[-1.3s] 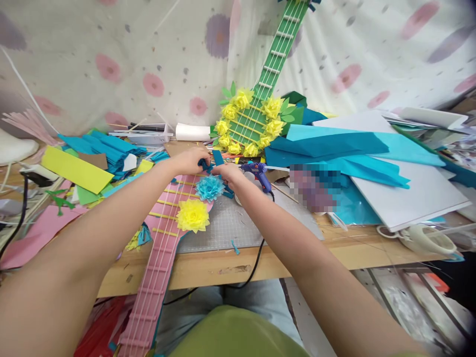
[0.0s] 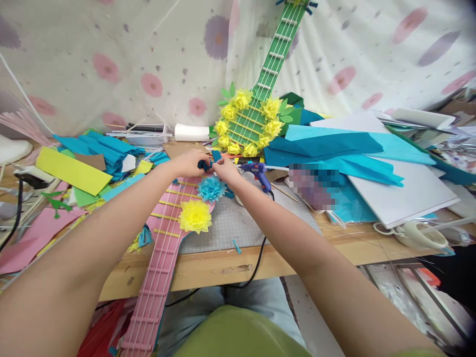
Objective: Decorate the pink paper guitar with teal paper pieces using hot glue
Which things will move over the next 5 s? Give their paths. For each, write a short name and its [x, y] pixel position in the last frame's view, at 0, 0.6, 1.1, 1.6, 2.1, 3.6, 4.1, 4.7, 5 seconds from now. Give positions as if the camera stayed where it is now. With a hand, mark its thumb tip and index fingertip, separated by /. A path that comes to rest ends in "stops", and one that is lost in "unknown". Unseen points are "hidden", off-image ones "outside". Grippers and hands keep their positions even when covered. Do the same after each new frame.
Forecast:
purple hot glue gun: [257, 170] [257, 170] [257, 170] [257, 170] [257, 170] [255, 171] [259, 168] [220, 169] [219, 169]
small teal paper petal: hidden hidden hidden [172, 180] [172, 180] [167, 177] [177, 173] [189, 176] [190, 176]
left hand: [204, 171]/[208, 169] [208, 171]/[214, 162] [198, 164]/[206, 152] [151, 136]/[155, 141] [115, 159]/[116, 158] [164, 178]/[163, 179] [182, 176]/[176, 175] [193, 177]/[188, 181] [192, 176]/[187, 179]
right hand: [212, 167]/[215, 166] [215, 170]/[216, 165] [226, 166]/[228, 161] [238, 178]/[241, 179] [234, 182]/[237, 181] [249, 177]/[255, 173] [252, 171]/[256, 174] [214, 178]/[217, 178] [214, 178]/[217, 178]

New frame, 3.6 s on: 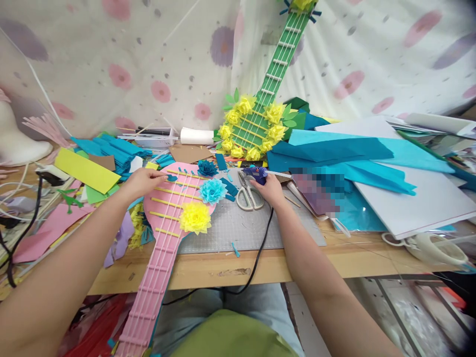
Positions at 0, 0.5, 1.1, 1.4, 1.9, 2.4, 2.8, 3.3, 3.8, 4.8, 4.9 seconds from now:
purple hot glue gun: [257, 175] [261, 171] [220, 172] [220, 172] [220, 170] [257, 161] [255, 171] stops
small teal paper petal: [171, 178] [180, 175] [191, 178] [191, 177] [192, 177] [192, 171] [188, 168] [189, 170] [184, 168] [200, 170] [200, 170]
left hand: [167, 179]/[167, 180] [185, 178]/[179, 177] [194, 179]/[191, 182] [194, 178]/[189, 181] [195, 179]/[190, 181] [194, 173]/[192, 171] [191, 169]/[187, 167] [192, 170]/[181, 167] [187, 170]/[179, 164] [200, 169]/[196, 168] [199, 170]/[196, 167]
right hand: [251, 181]/[258, 176] [253, 174]/[258, 178] [215, 180]/[218, 181] [215, 181]/[218, 181] [214, 179]/[215, 176] [250, 165]/[252, 169] [250, 175]/[256, 177] [236, 186]/[246, 185] [205, 179]/[194, 169] [209, 172]/[205, 172] [210, 172]/[205, 172]

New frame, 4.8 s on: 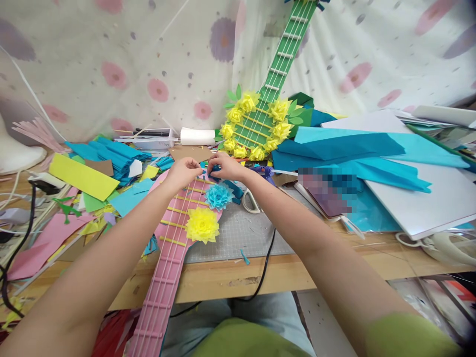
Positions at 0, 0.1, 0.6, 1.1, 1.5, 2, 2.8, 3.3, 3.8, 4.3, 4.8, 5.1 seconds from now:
left hand: [203, 172]/[199, 171] [202, 173]/[199, 170] [206, 174]/[206, 167] [208, 176]/[207, 173] [210, 173]/[207, 173] [207, 176]/[207, 174] [205, 177]/[209, 178] [206, 178]/[214, 180] [207, 177]/[212, 180] [210, 175]/[212, 178] stops
right hand: [213, 174]/[208, 174] [213, 175]/[209, 174] [216, 176]/[212, 176] [218, 176]/[214, 176] stops

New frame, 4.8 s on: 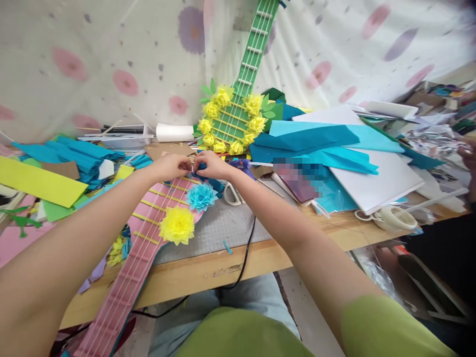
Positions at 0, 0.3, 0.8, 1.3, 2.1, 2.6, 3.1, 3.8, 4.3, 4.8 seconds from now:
left hand: [188, 173]/[190, 172] [189, 174]/[192, 172] [182, 158]/[184, 155] [193, 191]/[193, 187] [181, 179]/[184, 170] unknown
right hand: [199, 172]/[194, 173] [199, 172]/[195, 173] [200, 172]/[196, 173] [199, 173]/[195, 173] [200, 170]/[193, 166] [190, 177]/[180, 155] [190, 176]/[177, 154] [191, 175]/[180, 154] [193, 174]/[183, 153] [228, 178]/[219, 179]

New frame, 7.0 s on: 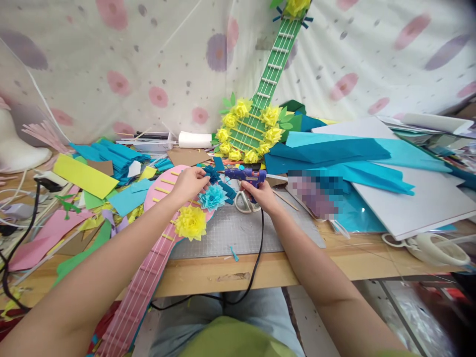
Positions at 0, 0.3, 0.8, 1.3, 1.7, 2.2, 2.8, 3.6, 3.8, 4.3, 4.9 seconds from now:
purple hot glue gun: [248, 176] [243, 178] [245, 177] [244, 178] [244, 177] [247, 176] [253, 176] [260, 177] stops
small teal paper petal: [208, 176] [214, 178] [214, 178] [215, 178] [217, 177] [215, 178] [211, 176] [193, 170] [190, 165] [197, 165] [188, 163]
left hand: [211, 179]/[208, 181] [211, 181]/[209, 182] [210, 181]/[209, 184] [212, 182]/[211, 184] [213, 181]/[212, 184] [212, 181]/[211, 184] [210, 178]/[208, 179] [196, 173]/[193, 173] [193, 169]/[193, 167] [197, 169]/[193, 166] [185, 166]/[187, 163]
right hand: [241, 182]/[243, 191] [236, 183]/[241, 193] [236, 184]/[243, 193] [236, 184]/[242, 193] [236, 184]/[242, 192] [237, 182]/[243, 191] [244, 181]/[246, 183] [257, 184]/[268, 180] [265, 193]/[274, 191] [237, 182]/[237, 185] [220, 187]/[221, 185]

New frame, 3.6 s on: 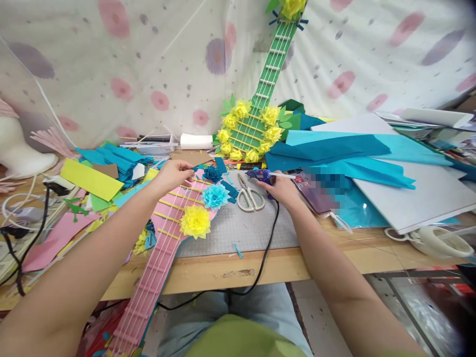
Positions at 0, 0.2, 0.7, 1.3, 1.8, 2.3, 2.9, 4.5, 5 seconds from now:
small teal paper petal: [196, 170] [193, 165] [199, 165] [190, 163] [200, 167] [204, 171] [206, 171] hidden hidden
left hand: [199, 173]/[195, 173] [196, 169]/[195, 167] [200, 169]/[195, 166] [187, 166]/[189, 163] [195, 169]/[195, 168] [199, 173]/[199, 175] [204, 173]/[204, 175] [201, 150]/[205, 167] [201, 154]/[201, 161]
right hand: [258, 182]/[269, 178] [266, 191]/[275, 188] [239, 181]/[239, 184] [222, 186]/[223, 184] [231, 188]/[233, 187] stops

